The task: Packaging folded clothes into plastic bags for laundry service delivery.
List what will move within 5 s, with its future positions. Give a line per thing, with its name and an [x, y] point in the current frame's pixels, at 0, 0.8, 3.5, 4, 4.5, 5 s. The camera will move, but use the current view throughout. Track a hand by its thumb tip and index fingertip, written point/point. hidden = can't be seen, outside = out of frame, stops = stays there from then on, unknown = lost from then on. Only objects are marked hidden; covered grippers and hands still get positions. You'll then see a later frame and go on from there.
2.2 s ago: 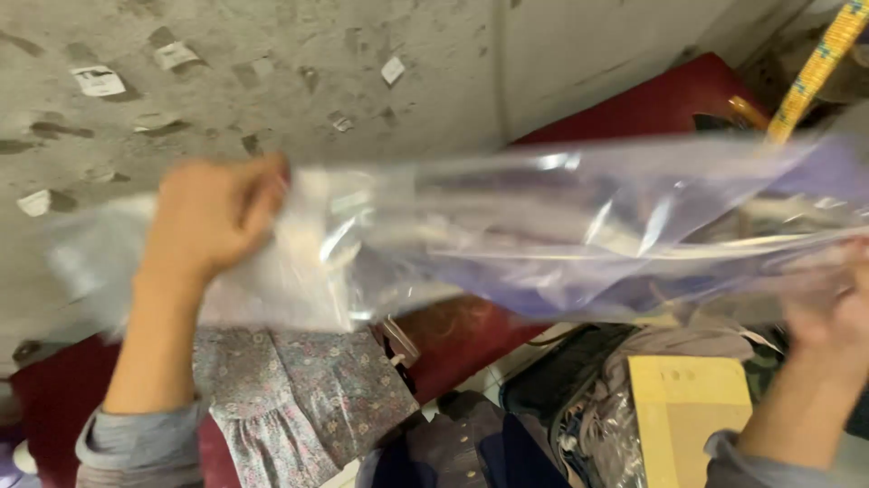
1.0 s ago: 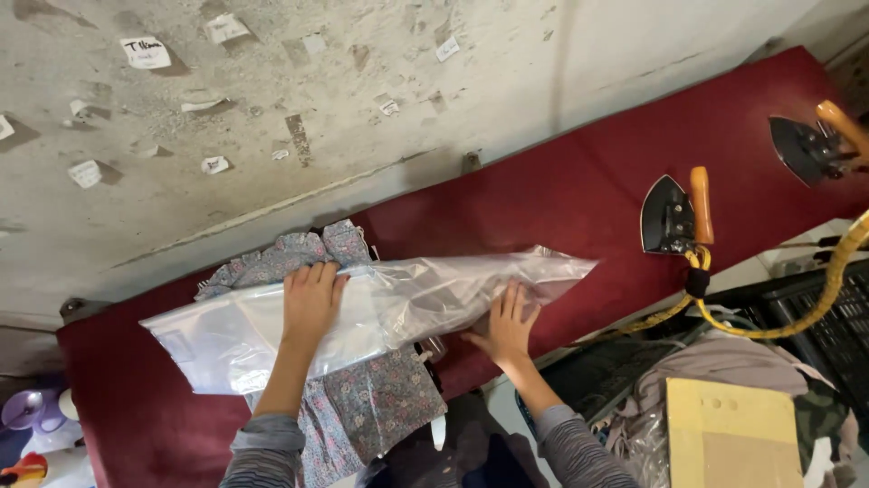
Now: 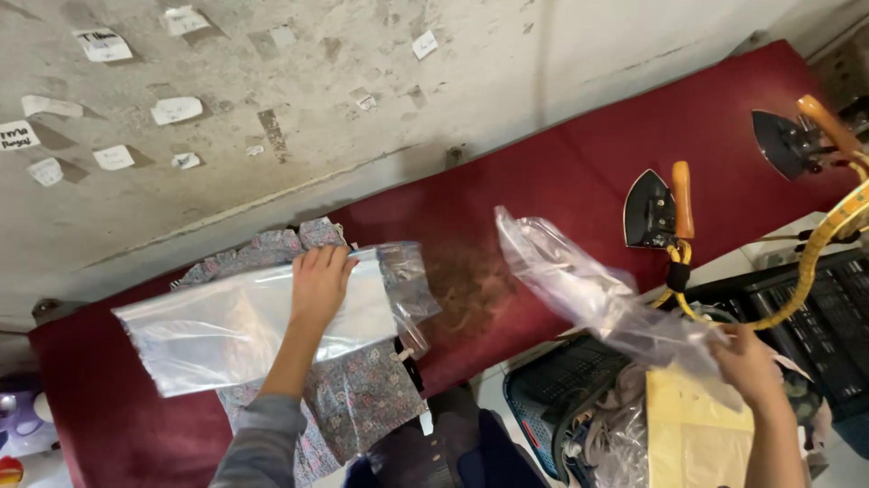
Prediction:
clear plastic bag: [611, 301] [489, 314] [512, 270] stops
clear plastic bag: hidden hidden hidden hidden [186, 429] [161, 435]
left hand: [351, 264]/[343, 256] [471, 380]/[472, 366] unknown
right hand: [709, 337]/[720, 329] [474, 445]/[481, 385] [412, 329]/[412, 304] [505, 289]/[516, 261] [500, 290]/[517, 265] [393, 345]/[372, 338]

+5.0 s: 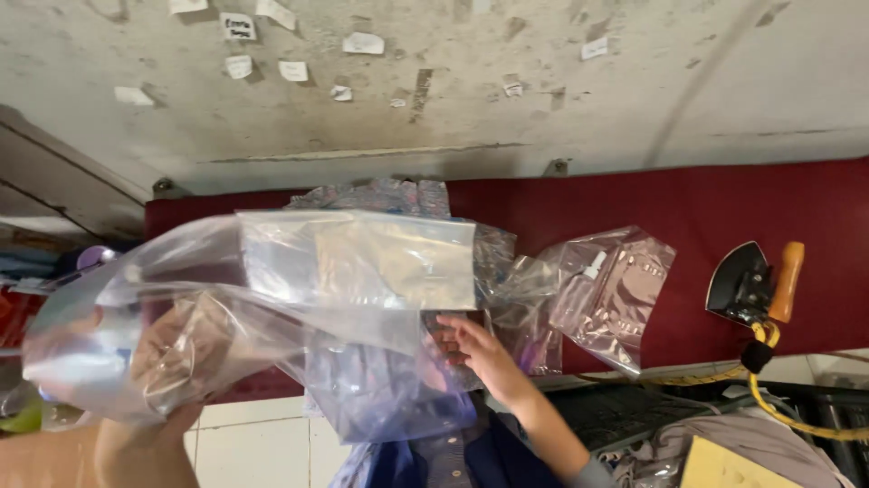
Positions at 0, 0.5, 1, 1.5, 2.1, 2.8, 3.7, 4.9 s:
clear plastic bag: [251, 332] [216, 382] [319, 309] [420, 240] [413, 198] [418, 369] [418, 373] [421, 339]
left hand: [178, 354]/[206, 350] [135, 379]/[181, 337] [130, 310]/[160, 307] [199, 263]/[293, 264] [126, 218]/[105, 189] [216, 353]/[213, 338] [269, 425]/[252, 348] [257, 325]/[259, 318]
right hand: [461, 335]/[439, 323] [380, 338]/[369, 324] [552, 199]/[545, 181] [641, 133]/[633, 124] [674, 111]/[672, 107] [566, 277]/[560, 283] [549, 392]/[529, 347] [554, 310]/[548, 301]

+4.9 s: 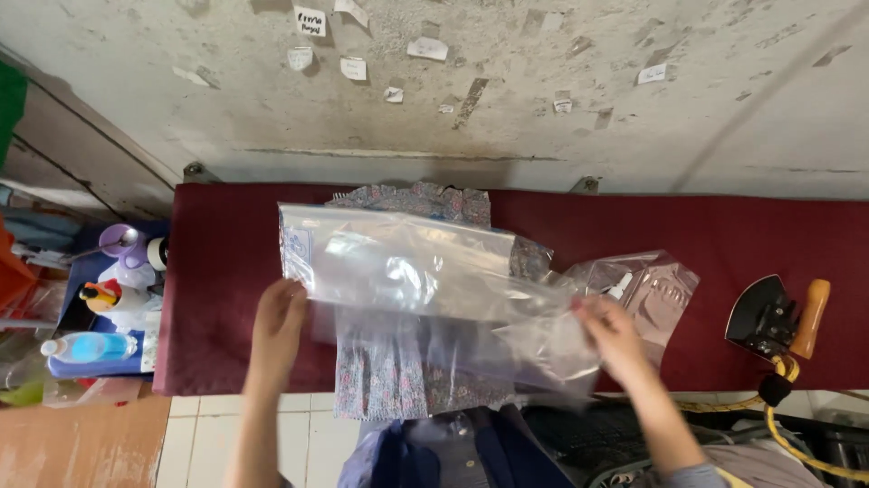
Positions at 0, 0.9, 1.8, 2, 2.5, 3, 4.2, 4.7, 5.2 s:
pack of clear plastic bags: [402, 263] [402, 263] [404, 257] [401, 256] [398, 284] [275, 356] stops
clear plastic bag: [455, 332] [505, 395] [654, 370] [654, 364] [627, 380] [576, 375] [499, 292] [471, 303] [459, 317]
left hand: [301, 301]/[302, 295] [499, 416]/[474, 387] [549, 291]/[540, 249] [534, 305]/[526, 266] [539, 372]/[522, 335] [583, 379]/[541, 337] [472, 316]/[465, 275] [458, 332]/[458, 323] [448, 278]/[438, 269]
right hand: [586, 317]/[579, 308] [546, 403]/[530, 346] [685, 383]/[674, 365] [688, 386]/[673, 368] [680, 403]/[660, 383] [617, 420]/[605, 385] [547, 307]/[533, 289] [510, 280]/[496, 255] [498, 355]/[493, 314]

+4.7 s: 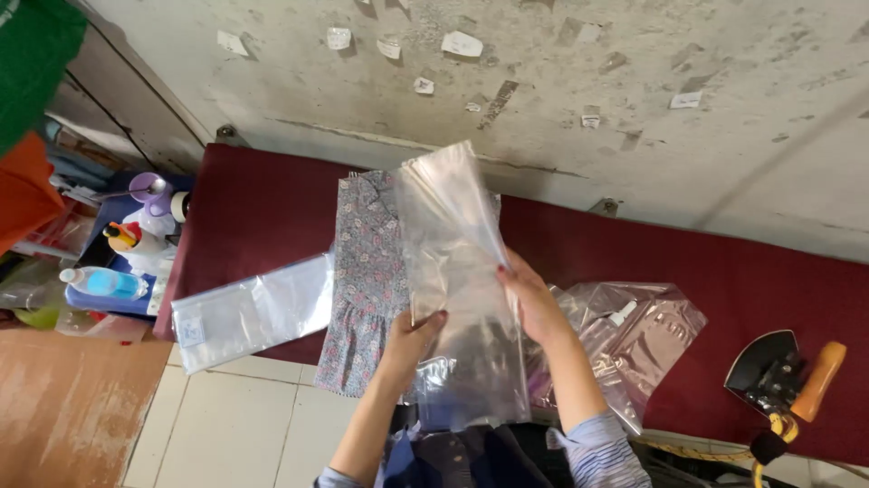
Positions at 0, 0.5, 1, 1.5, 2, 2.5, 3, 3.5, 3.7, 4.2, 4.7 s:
pack of clear plastic bags: [258, 313] [258, 313] [258, 313] [258, 313] [246, 269] [424, 203] [503, 324] [501, 325] [521, 300] [428, 299] [438, 279]
clear plastic bag: [459, 291] [445, 303] [432, 288] [437, 259] [470, 271] [646, 332] [617, 344] [585, 357] [630, 297] [497, 289] [475, 308]
left hand: [442, 318]/[444, 309] [439, 262]/[432, 252] [430, 249]/[427, 248] [340, 267]/[316, 260] [264, 252]/[272, 236] [470, 306]/[494, 296] [456, 351]/[470, 344] [479, 371]/[500, 362] [515, 396]/[538, 381] [413, 418]/[432, 402] [438, 300]/[415, 249]
right hand: [500, 273]/[492, 248] [478, 347]/[480, 306] [418, 349]/[438, 308] [436, 306]/[447, 261] [480, 283]/[478, 258] [657, 359]/[651, 351] unknown

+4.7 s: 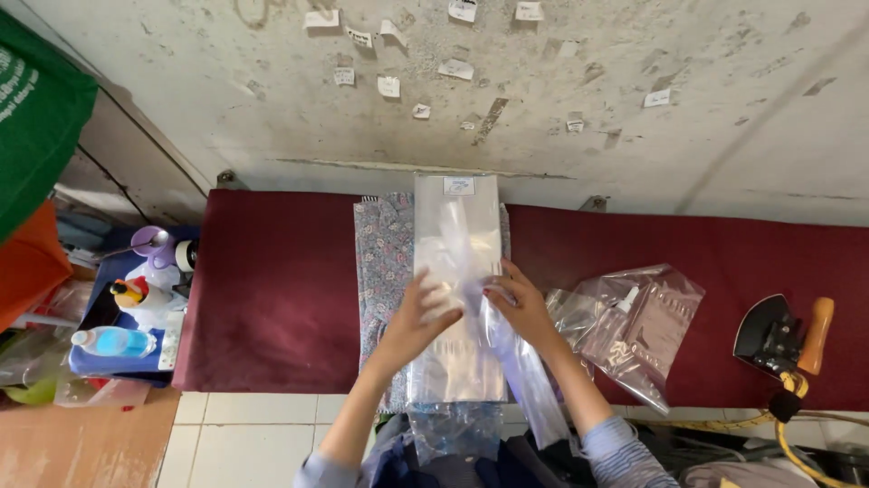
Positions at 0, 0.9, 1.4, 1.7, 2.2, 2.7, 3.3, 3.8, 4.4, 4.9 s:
pack of clear plastic bags: [458, 298] [458, 298] [458, 298] [460, 279] [461, 280] [469, 291] [472, 288] [473, 291] [481, 293] [479, 286]
clear plastic bag: [492, 319] [460, 335] [536, 365] [549, 452] [478, 460] [487, 421] [491, 413] [484, 398] hidden hidden
left hand: [458, 314]/[427, 269] [437, 278]/[454, 275] [464, 433]/[467, 365] [461, 408]/[465, 399] [475, 404]/[478, 398] [486, 446]/[497, 431] [492, 436]/[497, 426] [490, 446]/[497, 434] [497, 449]/[502, 436] [484, 438]/[492, 427]
right hand: [491, 295]/[487, 282] [444, 330]/[460, 290] [538, 352]/[550, 313] outside/[581, 475] outside/[492, 487] [467, 443]/[488, 404] [513, 427]/[515, 422] [486, 442]/[498, 420] [496, 446]/[506, 424] [484, 434]/[485, 409]

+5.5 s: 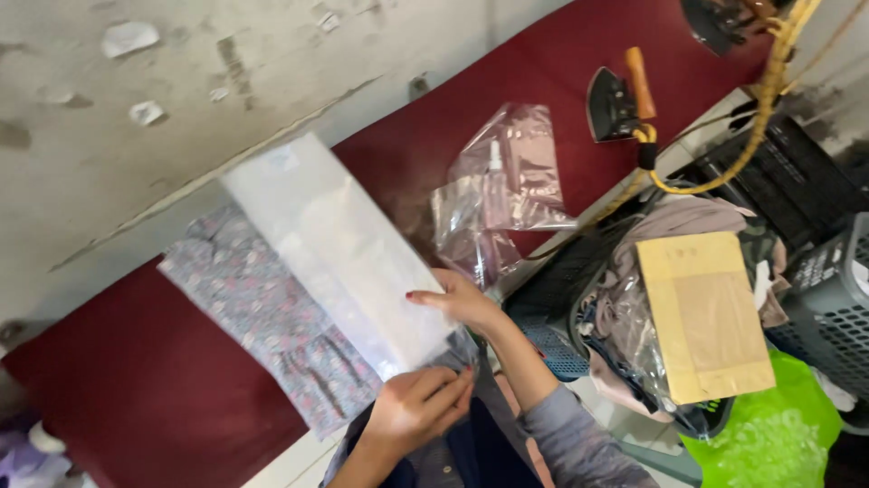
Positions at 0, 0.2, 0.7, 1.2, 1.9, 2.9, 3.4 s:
pack of clear plastic bags: [342, 260] [435, 248] [695, 335] [748, 321] [715, 314] [751, 283] [751, 283]
clear plastic bag: [500, 190] [500, 190] [477, 211] [500, 216] [539, 176] [554, 221] [431, 252]
small clear spray bottle: [496, 187] [496, 187] [496, 187] [505, 206] hidden hidden hidden
left hand: [466, 386]/[469, 377] [512, 395]/[520, 371] [473, 289]/[434, 285] [456, 285]/[451, 285] [495, 215]/[491, 204] [513, 221]/[501, 198] [325, 184]/[337, 155]
right hand: [414, 297]/[409, 288] [517, 310]/[509, 283] [698, 396]/[702, 391] [485, 239]/[504, 214] [663, 347]/[677, 349] [617, 290]/[631, 269] [475, 133]/[472, 125]

